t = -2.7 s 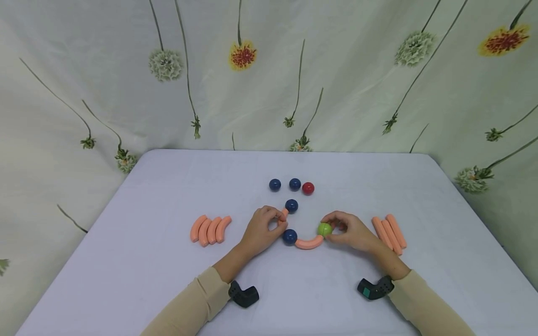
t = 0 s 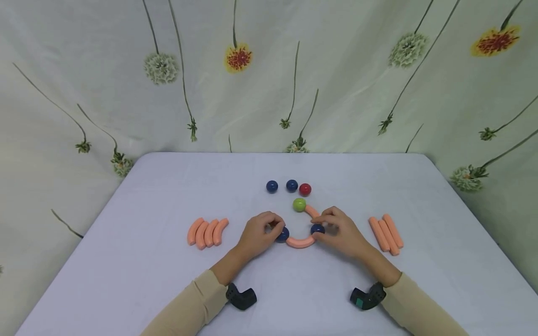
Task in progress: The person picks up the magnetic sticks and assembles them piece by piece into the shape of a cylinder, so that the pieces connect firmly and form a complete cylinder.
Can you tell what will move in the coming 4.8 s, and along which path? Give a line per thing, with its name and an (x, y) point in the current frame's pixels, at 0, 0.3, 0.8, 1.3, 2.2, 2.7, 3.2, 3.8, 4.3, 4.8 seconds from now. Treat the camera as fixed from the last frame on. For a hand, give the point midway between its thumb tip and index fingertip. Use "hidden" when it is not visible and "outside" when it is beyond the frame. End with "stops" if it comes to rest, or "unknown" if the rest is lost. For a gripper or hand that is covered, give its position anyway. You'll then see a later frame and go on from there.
curved peach magnetic stick: (219, 231) (219, 231) (219, 231) (219, 231) (220, 229) (221, 229) (224, 226) (242, 220) (258, 219) (272, 217)
left hand: (273, 224) (277, 231) (278, 232) (271, 228) (207, 231) (213, 232) (215, 228) (234, 220) (251, 219) (264, 217)

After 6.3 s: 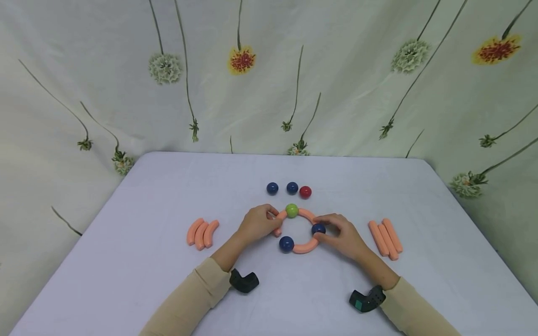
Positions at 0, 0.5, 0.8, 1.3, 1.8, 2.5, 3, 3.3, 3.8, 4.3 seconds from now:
magnetic assembly of balls and curved sticks: (319, 230) (318, 229) (319, 229) (318, 229) (317, 227) (317, 225) (315, 222) (314, 222) (307, 215) (301, 218)
curved peach magnetic stick: (279, 220) (280, 224) (280, 225) (279, 227) (279, 233) (279, 237) (277, 237) (277, 236) (276, 237) (272, 242)
left hand: (270, 218) (270, 221) (270, 221) (270, 225) (267, 232) (273, 215) (276, 214) (275, 214) (270, 217) (264, 222)
right hand: (303, 227) (303, 227) (303, 227) (304, 225) (305, 225) (306, 224) (306, 223) (310, 218) (352, 213) (383, 222)

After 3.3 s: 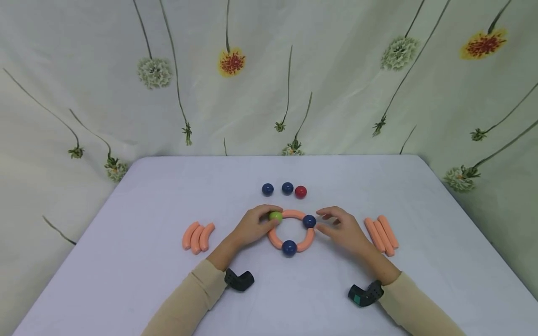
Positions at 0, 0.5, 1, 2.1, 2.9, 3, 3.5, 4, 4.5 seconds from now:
magnetic assembly of balls and curved sticks: (309, 221) (302, 215) (296, 218) stops
straight peach magnetic stick: (388, 231) (388, 231) (388, 231) (399, 233) (395, 225) (391, 222) (368, 216) (343, 216) (325, 218)
left hand: (271, 215) (265, 218) (260, 223) stops
right hand: (306, 218) (347, 212) (378, 219) (384, 228) (381, 216) (378, 213) (356, 206) (329, 209) (311, 212)

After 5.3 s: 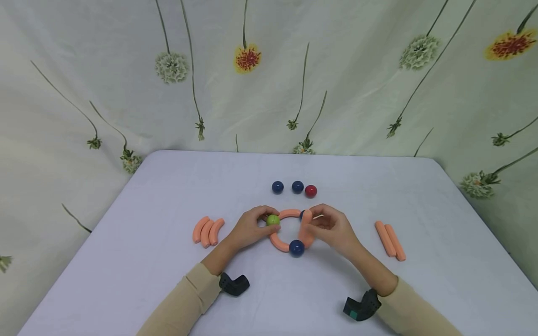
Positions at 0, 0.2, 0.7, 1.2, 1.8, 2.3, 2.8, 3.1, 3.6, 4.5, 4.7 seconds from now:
magnetic assembly of balls and curved sticks: (303, 216) (305, 214) (305, 215) (306, 215) (306, 216) (309, 217) (317, 218) (315, 213) (318, 215) (320, 239) (320, 239)
curved peach magnetic stick: (277, 242) (277, 242) (277, 242) (277, 242) (277, 242) (279, 240) (284, 223) (288, 213) (291, 209) (296, 211) (296, 211)
straight peach magnetic stick: (305, 226) (302, 229) (300, 232) (299, 230) (300, 231) (300, 230) (297, 224) (295, 221) (291, 216) stops
left hand: (269, 220) (269, 219) (269, 220) (269, 220) (269, 219) (286, 236) (287, 241) (283, 235) (279, 228) stops
right hand: (295, 221) (292, 224) (288, 229) (287, 239) (297, 239) (296, 242) (293, 242) (290, 241) (290, 244) (293, 241) (306, 236)

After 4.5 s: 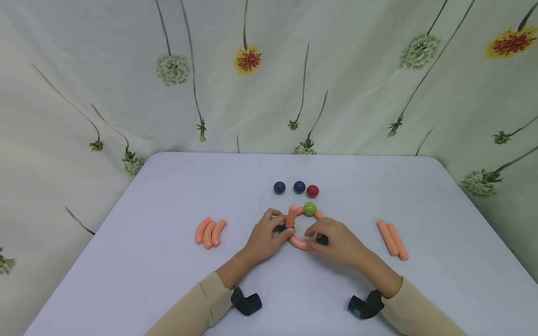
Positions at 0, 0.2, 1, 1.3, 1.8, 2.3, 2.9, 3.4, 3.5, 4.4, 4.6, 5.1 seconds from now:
straight peach magnetic stick: (398, 242) (398, 242) (398, 242) (398, 242) (398, 241) (404, 237) (408, 234) (393, 225) (387, 223) (336, 220) (330, 222) (328, 225)
right hand: (295, 241) (308, 236) (355, 229) (372, 224) (381, 227) (387, 229) (392, 216) (381, 207) (374, 206) (326, 208) (320, 211) (318, 217)

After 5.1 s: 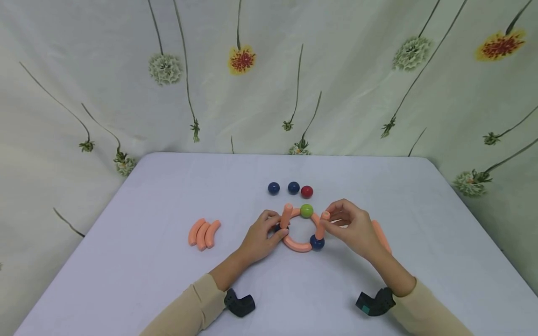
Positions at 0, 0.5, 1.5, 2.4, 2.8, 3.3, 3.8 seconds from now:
magnetic assembly of balls and curved sticks: (317, 243) (316, 242) (305, 245) (297, 246) (295, 245) (290, 238) (302, 247)
curved peach magnetic stick: (294, 212) (294, 212) (293, 211) (316, 217) (316, 217) (318, 217) (322, 222)
straight peach magnetic stick: (286, 216) (285, 215) (281, 207) (302, 200) (303, 200) (307, 197) (312, 199)
straight peach magnetic stick: (322, 226) (321, 225) (313, 229) (304, 235) (302, 235) (295, 225) (293, 224)
left hand: (278, 227) (277, 226) (267, 220) (287, 237) (289, 247) (284, 236) (284, 233)
right hand: (312, 217) (305, 230) (298, 239) (290, 245) (289, 244) (296, 237) (319, 223)

